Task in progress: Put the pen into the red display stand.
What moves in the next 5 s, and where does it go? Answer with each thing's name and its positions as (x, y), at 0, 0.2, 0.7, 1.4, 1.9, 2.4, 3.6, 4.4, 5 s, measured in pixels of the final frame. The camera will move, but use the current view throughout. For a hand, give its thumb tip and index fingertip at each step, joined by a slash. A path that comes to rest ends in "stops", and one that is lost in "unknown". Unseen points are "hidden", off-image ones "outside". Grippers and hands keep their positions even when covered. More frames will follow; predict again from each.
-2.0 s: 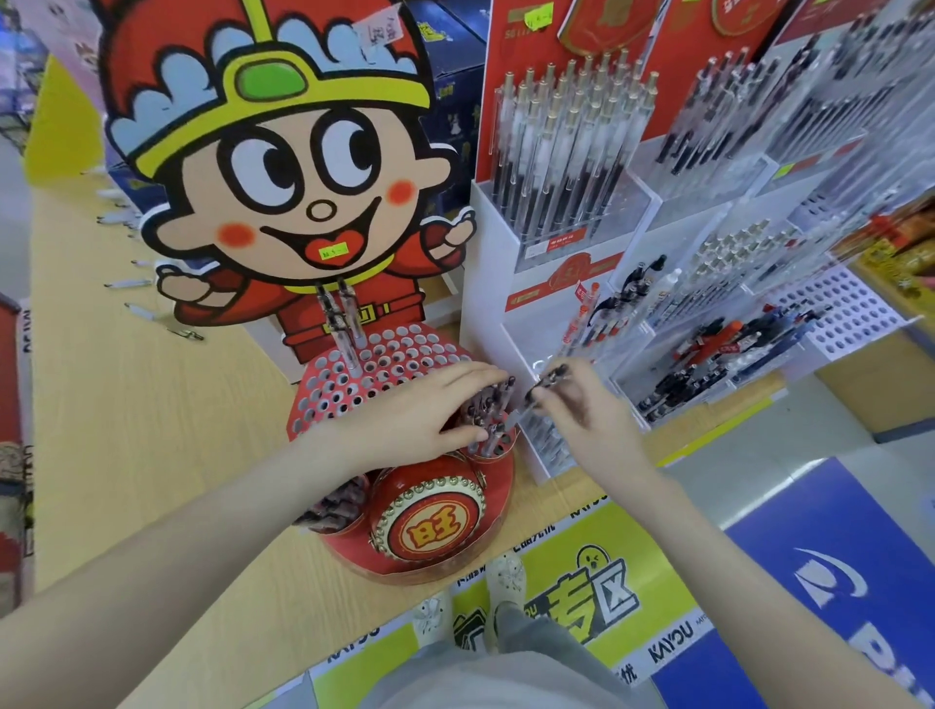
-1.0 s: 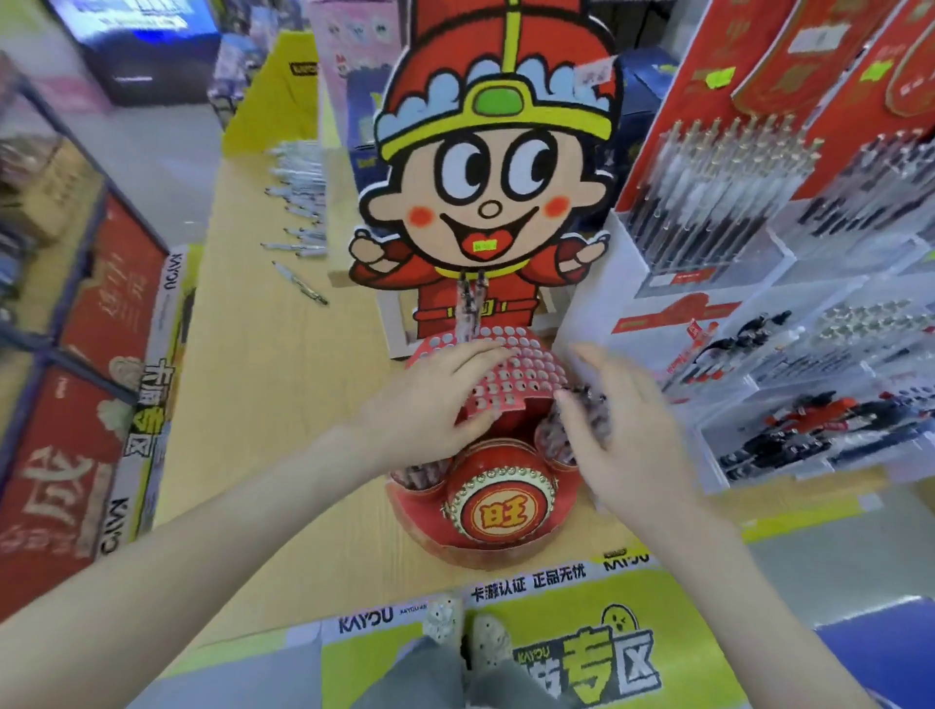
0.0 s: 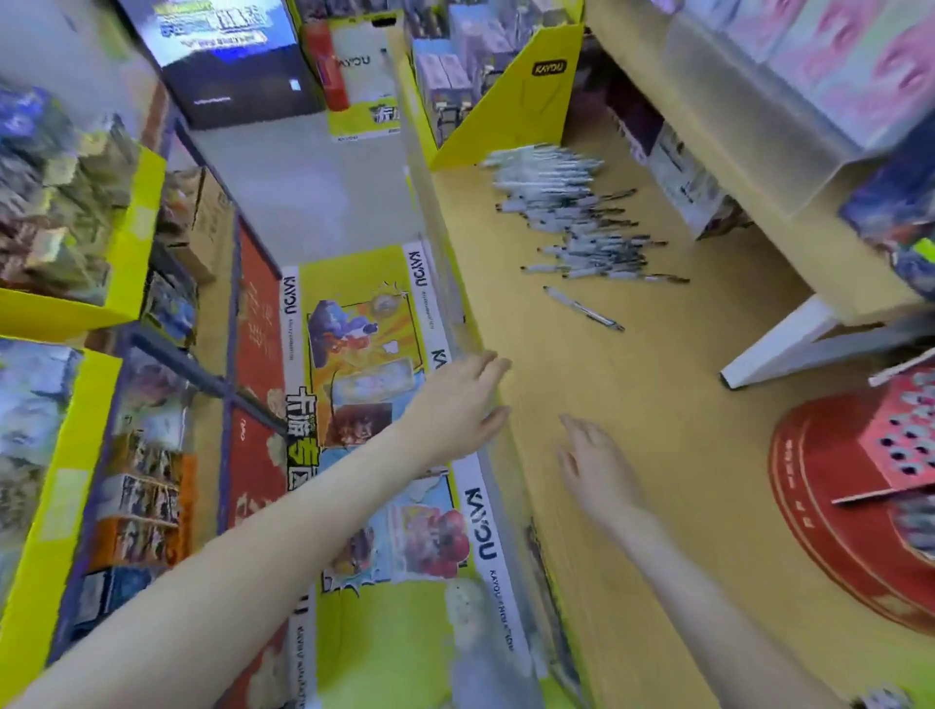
bunch of grey gel pens: (599, 260) (599, 260) (599, 260) (635, 260) (617, 284) (615, 224) (527, 188) (529, 222) (562, 252)
left hand: (506, 402)/(506, 353) (503, 346)/(504, 305) (562, 253)/(563, 227) (608, 269)/(619, 267) (603, 257)/(618, 271) (635, 243)/(643, 244) (545, 175)/(548, 183) (542, 233)/(545, 230) (578, 266)/(580, 263)
right hand: (562, 446)/(565, 411) (564, 394)/(579, 363) (610, 309)/(634, 305) (611, 253)/(615, 278) (623, 291)/(631, 299) (584, 249)/(605, 215) (576, 237)/(584, 231) (573, 253)/(574, 250) (589, 284)/(625, 307)

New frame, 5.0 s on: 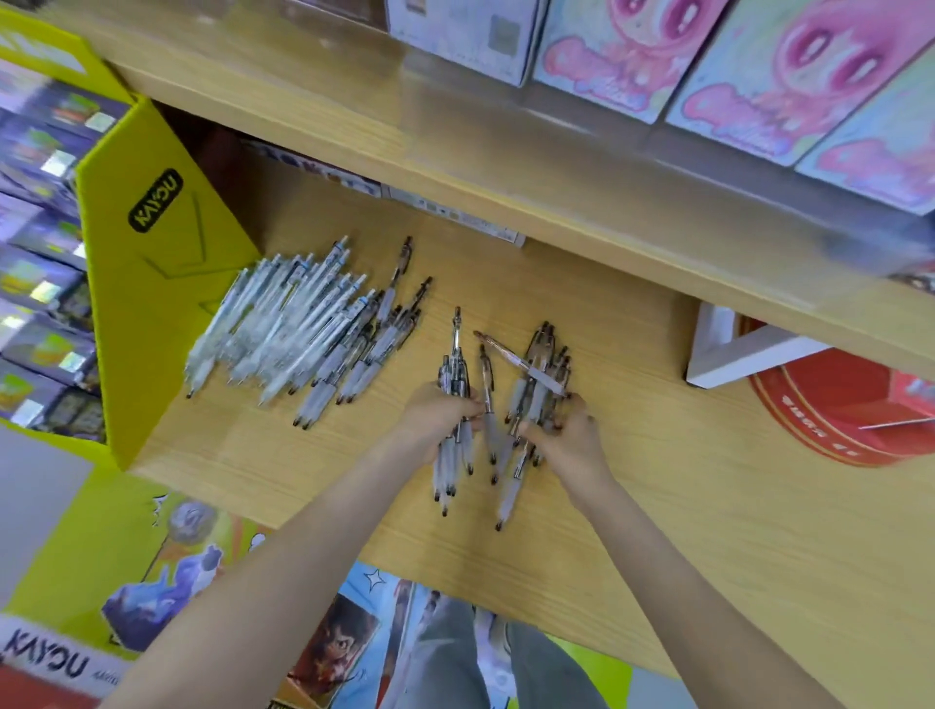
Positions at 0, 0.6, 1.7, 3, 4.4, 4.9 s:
bunch of grey gel pens: (454, 417) (493, 423) (582, 486) (655, 526) outside outside
left hand: (484, 412)/(481, 406) (524, 411)/(519, 414) (635, 484)/(553, 455) (690, 510)/(650, 487) outside outside
right hand: (516, 421)/(556, 396) (491, 441)/(511, 395) (613, 431)/(595, 422) (677, 525)/(664, 518) outside outside

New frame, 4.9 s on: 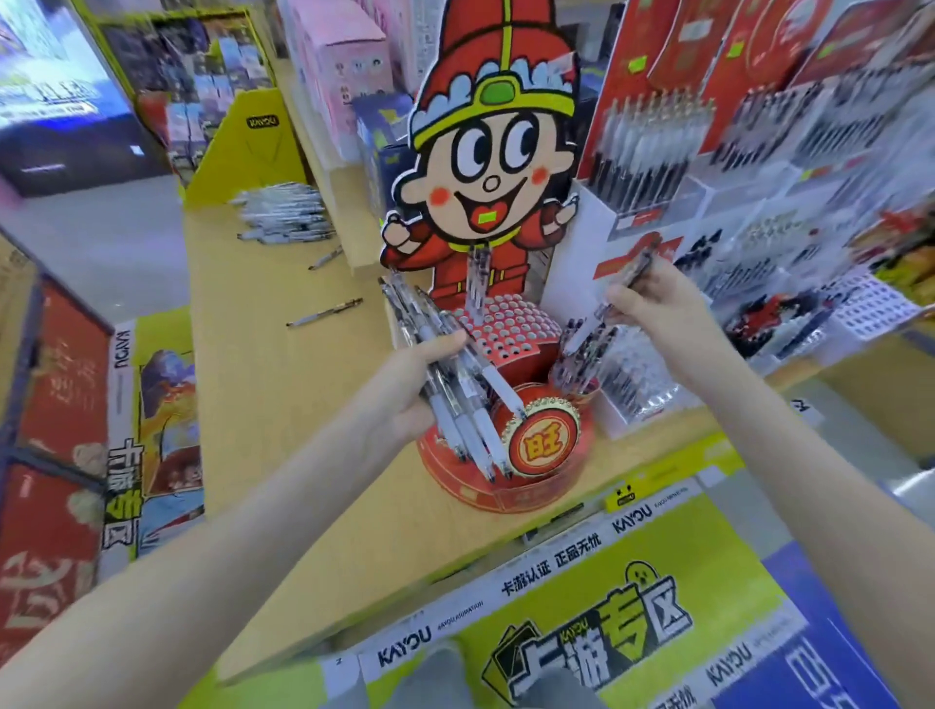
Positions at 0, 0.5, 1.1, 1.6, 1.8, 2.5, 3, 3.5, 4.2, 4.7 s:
bunch of grey gel pens: (450, 377) (538, 354) (531, 356) (521, 360) (527, 362) (529, 372) (566, 360) (571, 353) (556, 356) (581, 359)
grey gel pen: (603, 311) (673, 306) (620, 342) (606, 344) (599, 351) (590, 354) hidden hidden hidden hidden
left hand: (472, 342)/(477, 343) (558, 317)/(560, 319) (548, 318)/(538, 318) (547, 336)/(533, 333) (555, 347)/(536, 334) (568, 363)/(540, 349) (599, 355)/(584, 331) (597, 343)/(595, 328) (588, 341)/(580, 344) (619, 350)/(611, 354)
right hand: (606, 294)/(613, 283) (670, 302)/(683, 272) (623, 331)/(621, 320) (615, 324)/(609, 321) (606, 336)/(605, 330) (586, 341)/(585, 332) (569, 315)/(563, 315) (605, 320)/(606, 319) (619, 345)/(613, 339) (596, 292)/(588, 280)

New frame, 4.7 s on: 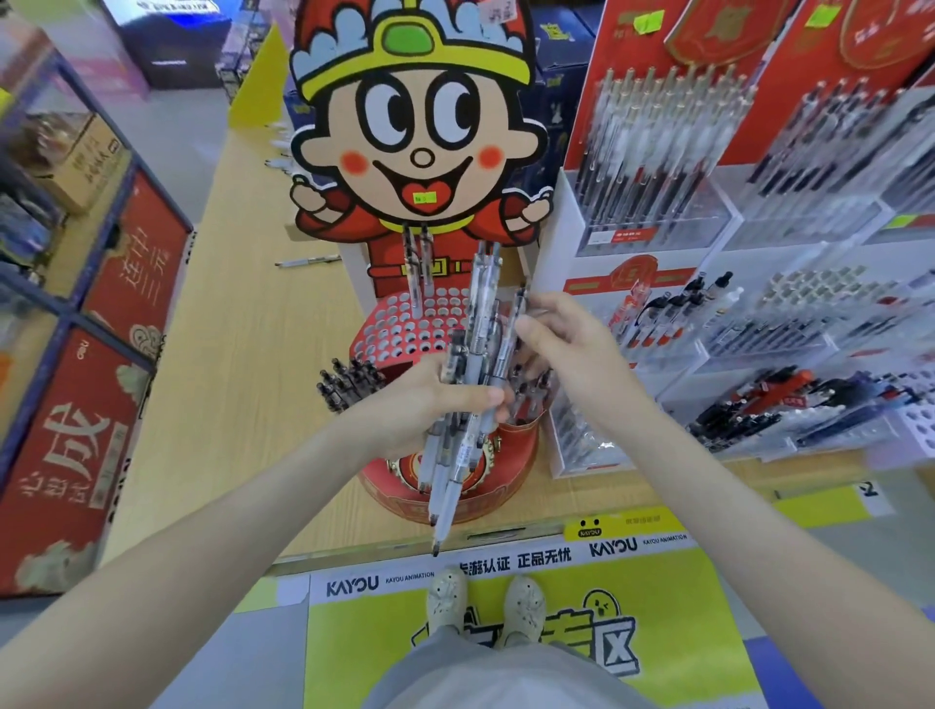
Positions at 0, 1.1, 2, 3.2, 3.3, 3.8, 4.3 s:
bunch of grey gel pens: (465, 395) (451, 379) (441, 373) (459, 367) (462, 366) (461, 346) (429, 358)
grey gel pen: (505, 351) (534, 389) (533, 387) hidden hidden hidden hidden
left hand: (510, 397)/(509, 396) (491, 371)/(485, 370) (478, 362)/(467, 363) (500, 362)/(491, 368) (501, 361)/(493, 366) (500, 330)/(494, 330) (471, 342)/(452, 363)
right hand: (515, 319)/(515, 301) (541, 390)/(543, 374) (537, 378)/(538, 366) (527, 395)/(515, 355) (534, 395)/(517, 350) (497, 361)/(515, 326) (551, 346)/(512, 331)

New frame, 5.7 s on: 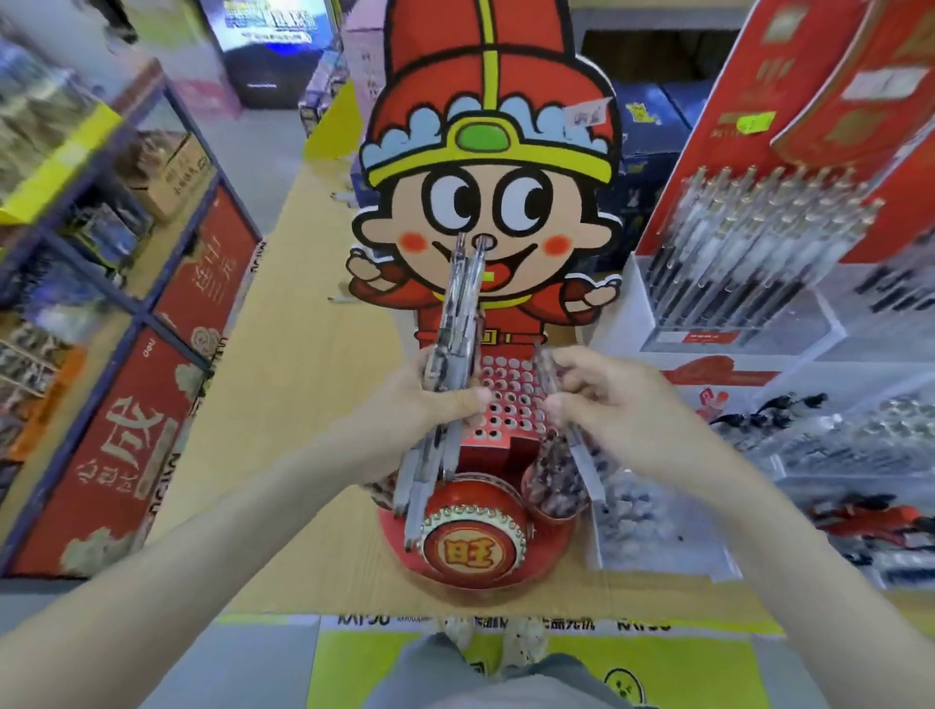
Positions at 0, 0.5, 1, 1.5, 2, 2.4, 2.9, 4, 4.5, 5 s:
bunch of grey gel pens: (443, 395) (395, 376) (349, 357) (366, 350) (373, 353) (384, 367) (364, 367) (362, 370) (371, 372) (392, 370)
grey gel pen: (570, 427) (470, 364) (493, 334) (502, 333) (487, 339) hidden hidden hidden hidden hidden
grey gel pen: hidden hidden hidden hidden hidden (419, 346) (499, 325) (477, 340) (478, 339) hidden
right hand: (539, 390)/(521, 355) (473, 350)/(472, 350) (497, 322)/(506, 329) (514, 319)/(517, 320) (492, 328)/(498, 335) (413, 346)/(416, 348) (523, 302)/(521, 300) (481, 328)/(491, 331) (480, 343)/(484, 349) (436, 368)/(434, 359)

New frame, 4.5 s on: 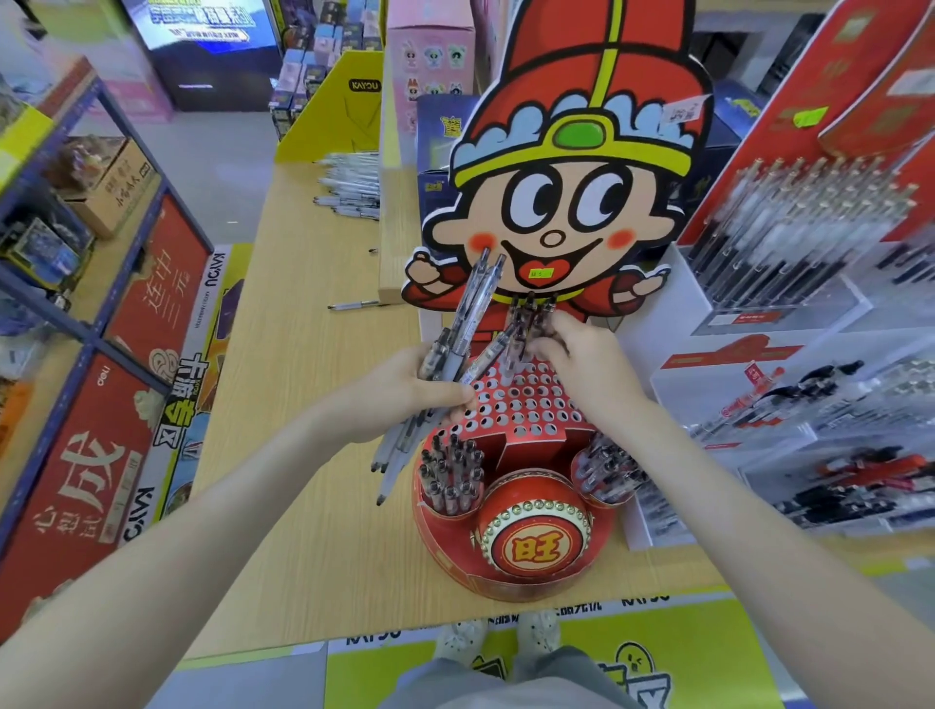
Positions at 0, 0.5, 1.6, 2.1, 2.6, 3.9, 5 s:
bunch of grey gel pens: (438, 377) (468, 372) (446, 353) (443, 357) (459, 368) (448, 361) (448, 354)
grey gel pen: hidden (519, 366) (540, 337) (540, 334) hidden hidden hidden
left hand: (477, 394)/(467, 394) (510, 386)/(511, 370) (478, 369)/(468, 366) (478, 376)/(467, 373) (497, 388)/(485, 380) (487, 370)/(475, 368) (501, 348)/(484, 354)
right hand: (534, 339)/(539, 345) (513, 367)/(510, 358) (530, 341)/(544, 336) (547, 328)/(555, 316) (542, 310)/(528, 297) (514, 357)/(540, 357) (573, 336)/(575, 328)

